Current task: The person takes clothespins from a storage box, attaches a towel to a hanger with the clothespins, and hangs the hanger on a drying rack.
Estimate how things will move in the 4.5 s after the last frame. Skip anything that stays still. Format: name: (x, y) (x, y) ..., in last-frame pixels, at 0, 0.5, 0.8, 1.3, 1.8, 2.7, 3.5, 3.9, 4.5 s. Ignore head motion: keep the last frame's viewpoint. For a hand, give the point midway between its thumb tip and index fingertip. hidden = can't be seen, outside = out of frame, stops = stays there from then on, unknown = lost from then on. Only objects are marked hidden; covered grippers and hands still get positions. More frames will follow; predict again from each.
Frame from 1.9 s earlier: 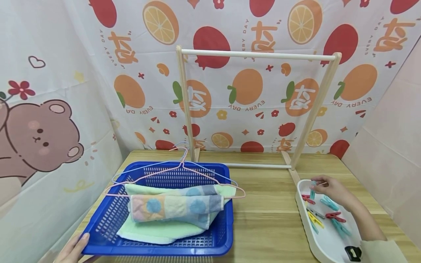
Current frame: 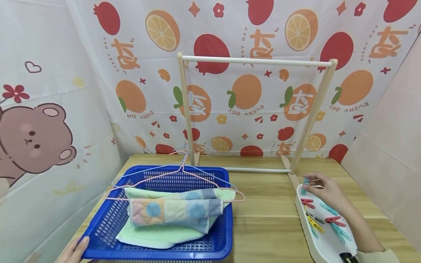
teal clothespin: (305, 186) (300, 185) (295, 184) (284, 183) (278, 183) (275, 186) stops
right hand: (293, 182) (288, 181) (283, 181) (272, 180) (265, 181) (262, 185) stops

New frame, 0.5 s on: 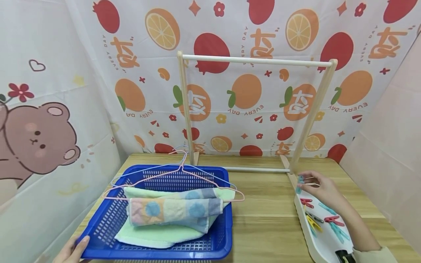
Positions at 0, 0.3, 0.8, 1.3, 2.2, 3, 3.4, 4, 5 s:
teal clothespin: (299, 185) (295, 184) (284, 183) (278, 183) (275, 186) (276, 188) stops
pink wire hanger: (180, 171) (180, 171) (180, 171) (180, 171) (180, 170) (180, 170) (180, 170) (181, 166) (185, 164)
right hand: (288, 180) (283, 181) (272, 180) (265, 181) (261, 184) stops

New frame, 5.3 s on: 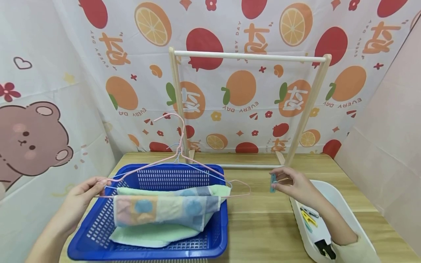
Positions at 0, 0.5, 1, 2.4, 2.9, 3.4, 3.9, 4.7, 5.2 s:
teal clothespin: (273, 183) (271, 179) (270, 173) (262, 170) (258, 168) (243, 158) (239, 150) (244, 142) (249, 137)
pink wire hanger: (179, 156) (177, 146) (172, 129) (185, 125) (190, 129) (191, 128) (190, 121) (186, 111) (184, 104)
pastel striped towel with blue dots: (166, 209) (165, 205) (162, 196) (162, 197) (164, 198) (164, 199) (163, 197) (163, 189) (166, 186)
left hand: (96, 184) (90, 177) (85, 169) (94, 156) (99, 155) (99, 153) (97, 149) (91, 142) (90, 139)
right hand: (260, 180) (260, 177) (259, 171) (251, 168) (248, 166) (236, 157) (232, 149) (239, 140) (244, 133)

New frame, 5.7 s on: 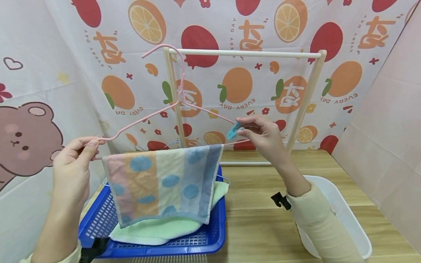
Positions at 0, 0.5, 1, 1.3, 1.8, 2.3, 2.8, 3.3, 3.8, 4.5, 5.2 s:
teal clothespin: (234, 131) (224, 139) (221, 142) (221, 144) (218, 145) (224, 143) (233, 126) (236, 123) (234, 128) (232, 128) (234, 131)
pink wire hanger: (180, 102) (181, 103) (181, 105) (182, 106) (179, 106) (178, 109) (175, 90) (175, 88) (178, 95) (171, 97) (175, 100)
pastel striped towel with blue dots: (163, 184) (163, 184) (163, 185) (163, 186) (161, 187) (167, 186) (177, 173) (183, 169) (183, 172) stops
left hand: (87, 139) (87, 140) (88, 141) (87, 141) (86, 143) (85, 145) (79, 137) (85, 138) (90, 142) (87, 146) (92, 148)
right hand: (227, 128) (216, 134) (210, 138) (211, 140) (207, 140) (212, 140) (221, 123) (225, 121) (223, 127) (258, 135) (285, 153)

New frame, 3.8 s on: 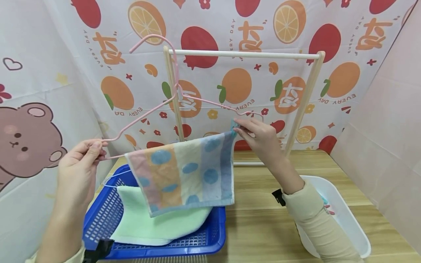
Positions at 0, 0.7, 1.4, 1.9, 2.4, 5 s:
teal clothespin: (234, 128) (232, 129) (234, 132) (234, 133) (235, 134) (234, 138)
pink wire hanger: (178, 95) (171, 97) (175, 101) (177, 102) (179, 103) (181, 106)
right hand: (223, 127) (257, 135) (285, 153) (289, 168) (293, 186) unknown

